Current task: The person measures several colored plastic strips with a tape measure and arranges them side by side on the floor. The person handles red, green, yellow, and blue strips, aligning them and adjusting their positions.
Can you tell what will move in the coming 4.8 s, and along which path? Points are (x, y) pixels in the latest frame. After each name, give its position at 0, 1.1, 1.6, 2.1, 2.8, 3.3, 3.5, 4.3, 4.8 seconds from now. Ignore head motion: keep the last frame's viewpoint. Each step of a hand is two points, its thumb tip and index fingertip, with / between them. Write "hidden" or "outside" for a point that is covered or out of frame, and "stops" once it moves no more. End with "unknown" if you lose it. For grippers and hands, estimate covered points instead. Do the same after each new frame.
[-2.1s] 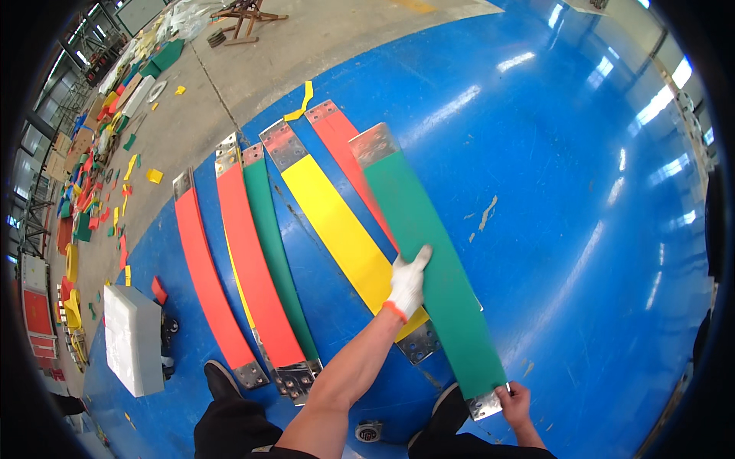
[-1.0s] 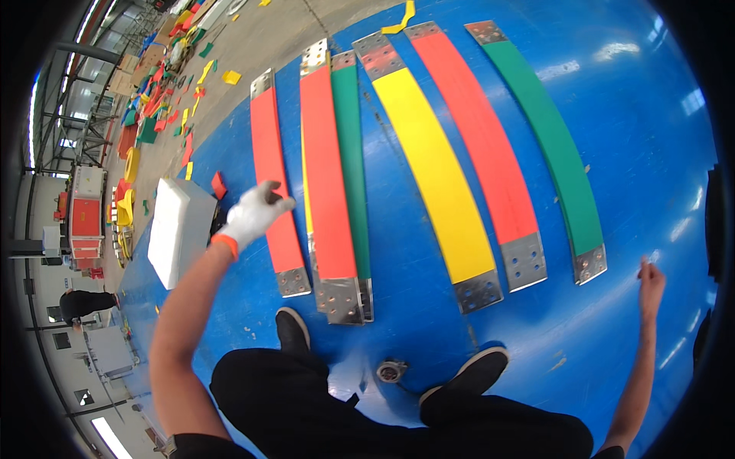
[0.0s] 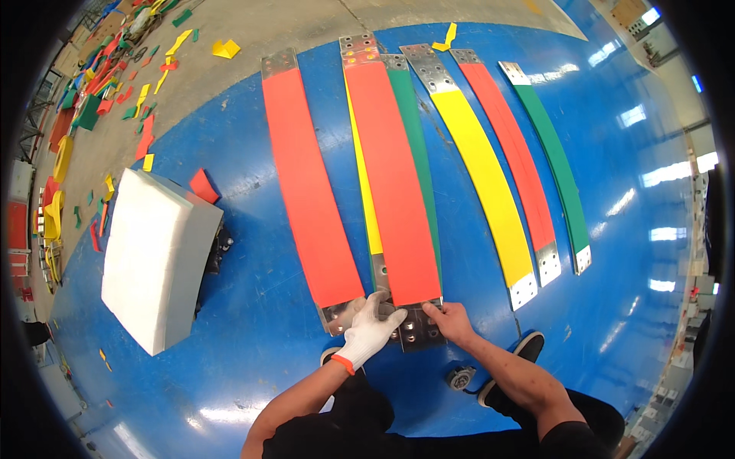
red strip with metal ends: (393, 178) (306, 184) (303, 177) (313, 187) (284, 216) (372, 147) (474, 242) (368, 268) (310, 197)
left hand: (404, 310)/(387, 294) (297, 181)/(301, 181) (291, 171)/(294, 173) (293, 167)/(292, 172) (241, 203)/(303, 192) (393, 278)/(304, 99) (442, 334)/(468, 194) (351, 249)/(407, 246) (298, 159)/(336, 172)
right hand: (424, 306)/(430, 319) (355, 323)/(378, 333) (339, 302)/(359, 315) (364, 279)/(366, 307) (372, 372)/(378, 374) (543, 271)/(490, 265) (656, 227)/(615, 200) (465, 373)/(458, 362) (342, 294)/(345, 294)

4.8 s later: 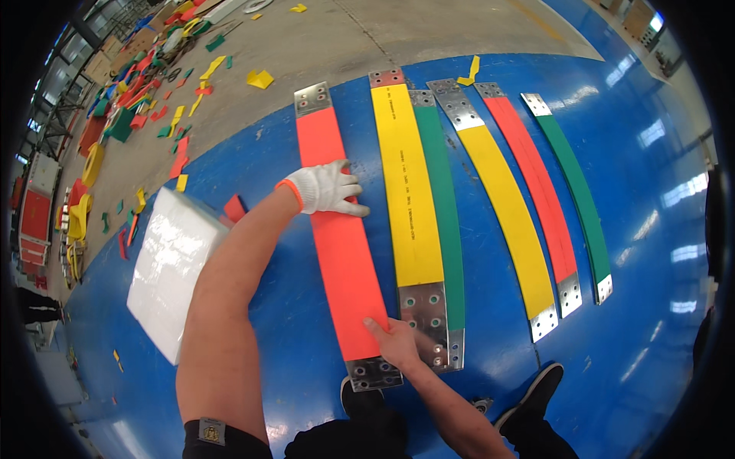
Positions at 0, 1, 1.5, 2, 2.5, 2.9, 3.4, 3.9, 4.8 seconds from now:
yellow strip with metal ends: (411, 201) (424, 216) (429, 223) (422, 220) (424, 237) (416, 221) (411, 203) stops
left hand: (331, 192)/(367, 207) (416, 297)/(393, 271) (408, 312)/(397, 300) (392, 298)/(396, 291) (354, 298)/(357, 291) (313, 298)/(304, 287) (381, 331)/(328, 301) (374, 332)/(326, 302) (372, 331)/(328, 303)
right hand: (367, 323)/(370, 323) (442, 344)/(441, 334) (439, 353)/(436, 336) (452, 328)/(449, 346) (453, 328)/(453, 349) (445, 337)/(456, 345) stops

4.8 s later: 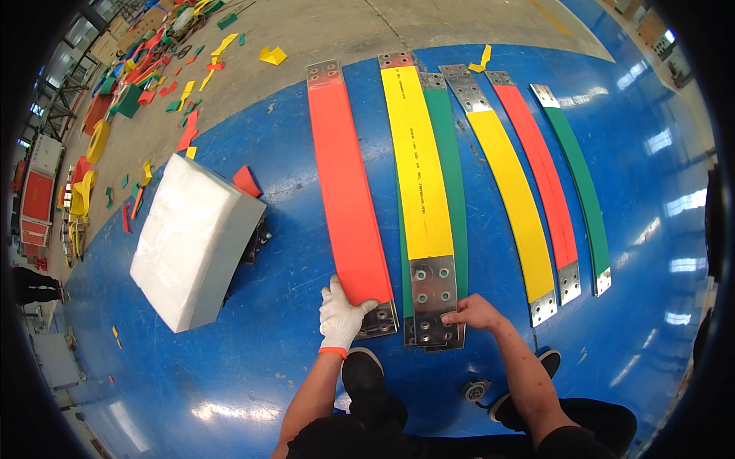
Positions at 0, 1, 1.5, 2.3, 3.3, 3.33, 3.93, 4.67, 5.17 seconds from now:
left hand: (376, 305)/(333, 275) (376, 305)/(336, 275) (368, 302)/(334, 274) (351, 297)/(337, 279) (350, 293)/(336, 276) (349, 292)/(335, 275) stops
right hand: (443, 320)/(457, 322) (443, 319)/(454, 320) (445, 319)/(455, 317) (445, 320)/(453, 320) (442, 314)/(457, 319) (442, 313)/(456, 320) (450, 291)/(459, 319) (444, 303)/(458, 319) (443, 316)/(451, 321)

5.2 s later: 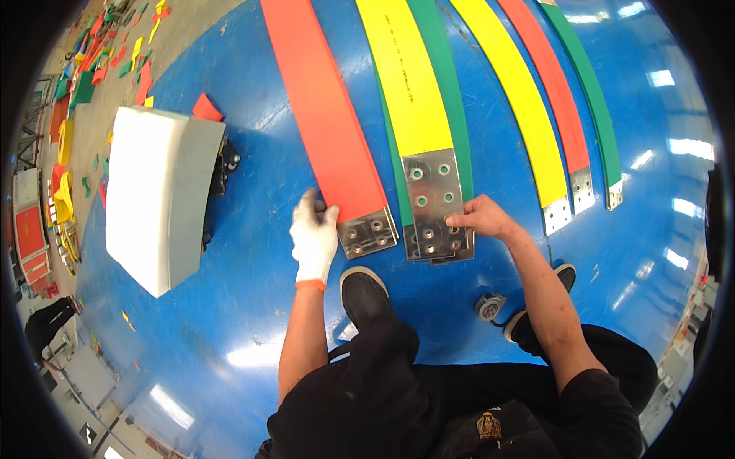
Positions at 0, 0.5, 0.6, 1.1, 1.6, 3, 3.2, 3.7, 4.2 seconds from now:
right hand: (447, 222)/(457, 228) (445, 223)/(452, 227) (444, 223)/(452, 226) (443, 225)/(454, 229) (444, 224)/(454, 228) (451, 197)/(468, 228) (453, 197)/(467, 227) (451, 201)/(464, 228) (443, 233)/(445, 224)

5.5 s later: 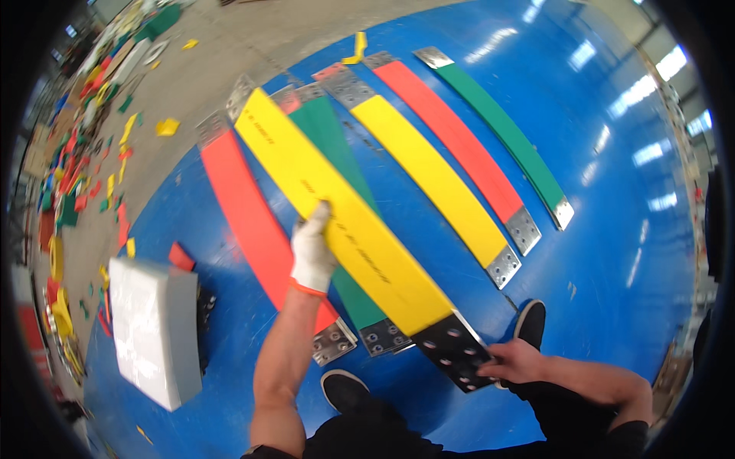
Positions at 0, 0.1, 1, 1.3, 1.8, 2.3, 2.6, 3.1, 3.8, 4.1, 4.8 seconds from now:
yellow strip with metal ends: (341, 218) (341, 224) (555, 158) (598, 162) (692, 207) (556, 210) (579, 278) (573, 237) (456, 205) (437, 180) (426, 172)
left hand: (322, 200)/(326, 187) (332, 226)/(329, 205) (566, 206)/(556, 156) (595, 210)/(599, 177) (600, 217)/(604, 188) (423, 216)/(471, 221) (470, 221)/(480, 210) (494, 195)/(509, 168) (417, 148)/(418, 143) (391, 124)/(387, 122) (382, 127)/(376, 138)
right hand: (480, 374)/(484, 365) (501, 382)/(507, 373) (703, 193)/(657, 148) unknown

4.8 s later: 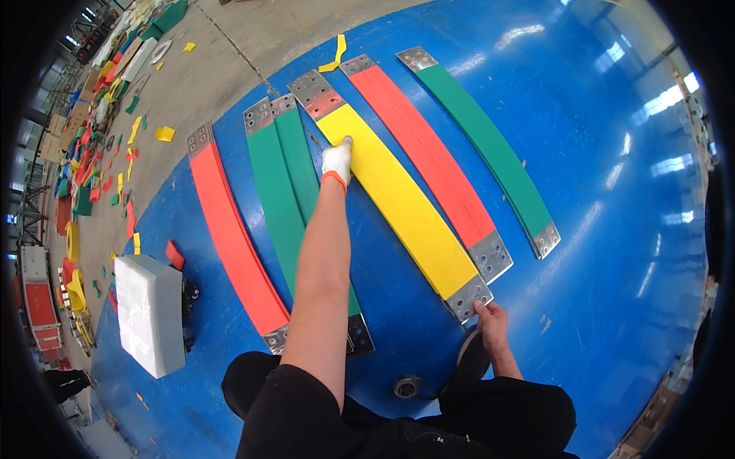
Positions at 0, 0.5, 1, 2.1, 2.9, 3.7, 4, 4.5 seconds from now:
yellow strip with metal ends: (390, 188) (391, 192) (390, 189) (391, 191) (391, 191) (392, 190) (396, 202) (396, 202)
left hand: (350, 139)/(349, 148) (361, 159)/(347, 168) (359, 158)/(346, 165) (388, 196)/(408, 182) (398, 198)/(419, 184) (360, 210)/(360, 189) (316, 251)/(264, 238) (318, 241)/(267, 227)
right hand: (476, 302)/(474, 305) (470, 297)/(466, 308) (466, 298)/(465, 306) (452, 311)/(480, 283) (450, 313)/(480, 284) (454, 311)/(486, 278) (442, 301)/(448, 293) (391, 326)/(400, 317)

